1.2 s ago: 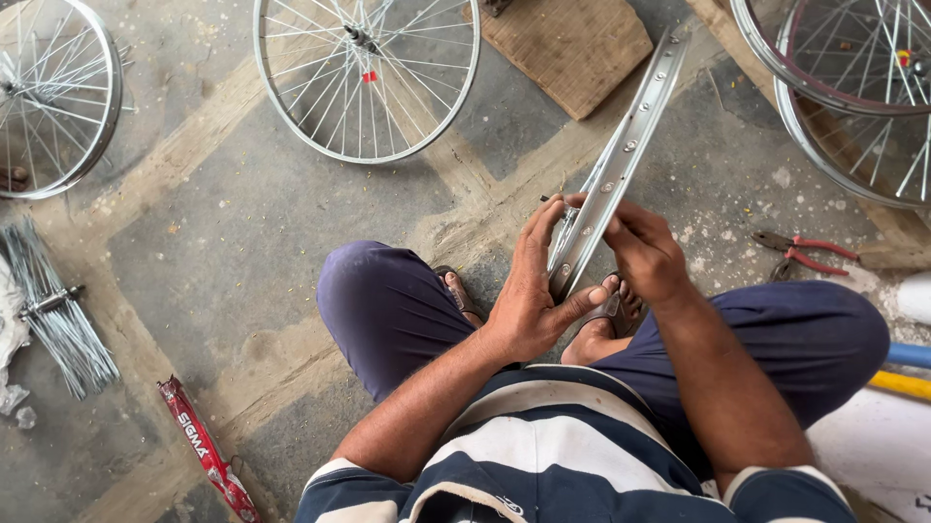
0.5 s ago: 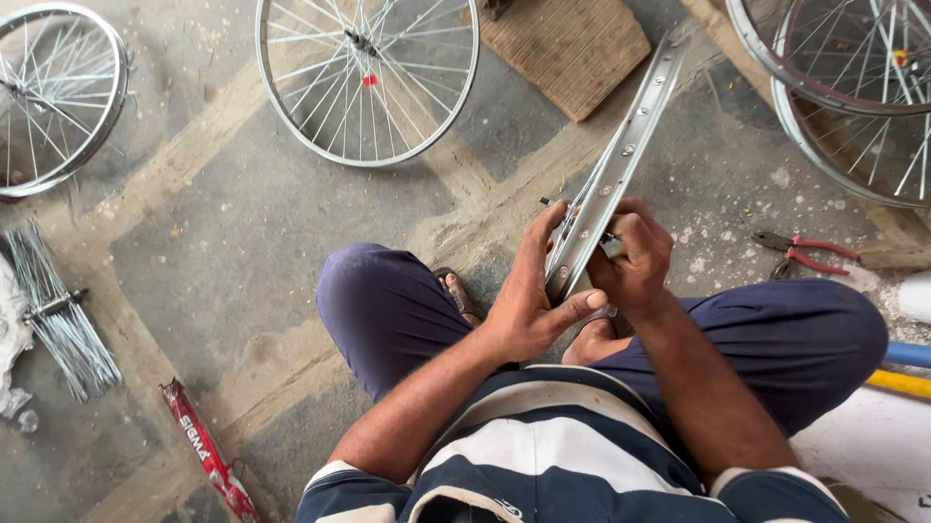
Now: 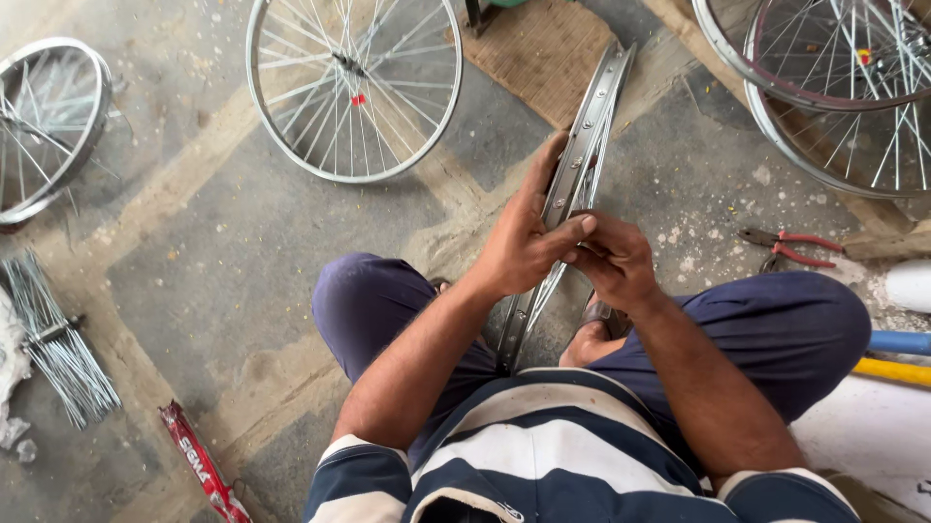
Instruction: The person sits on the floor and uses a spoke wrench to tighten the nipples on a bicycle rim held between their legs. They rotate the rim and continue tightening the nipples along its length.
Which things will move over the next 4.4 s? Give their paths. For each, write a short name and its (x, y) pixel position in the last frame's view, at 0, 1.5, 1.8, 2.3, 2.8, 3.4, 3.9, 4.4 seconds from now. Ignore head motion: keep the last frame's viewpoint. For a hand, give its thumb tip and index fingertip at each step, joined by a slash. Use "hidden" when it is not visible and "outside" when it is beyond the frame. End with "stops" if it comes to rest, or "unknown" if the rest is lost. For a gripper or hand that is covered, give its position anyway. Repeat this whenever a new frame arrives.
silver spoked bicycle wheel rim: (563, 203) (579, 203) (583, 204) stops
left hand: (594, 221)/(562, 133) (611, 260)/(560, 166) (611, 262)/(574, 169) (615, 260)/(582, 171) (614, 276)/(583, 191) (604, 279)/(571, 191) stops
right hand: (567, 249)/(568, 237) (569, 181)/(607, 185) (611, 201)/(609, 183) (591, 207)/(615, 179) (592, 232)/(574, 199) (589, 241)/(603, 214) (569, 232)/(586, 205) (552, 228)/(557, 193)

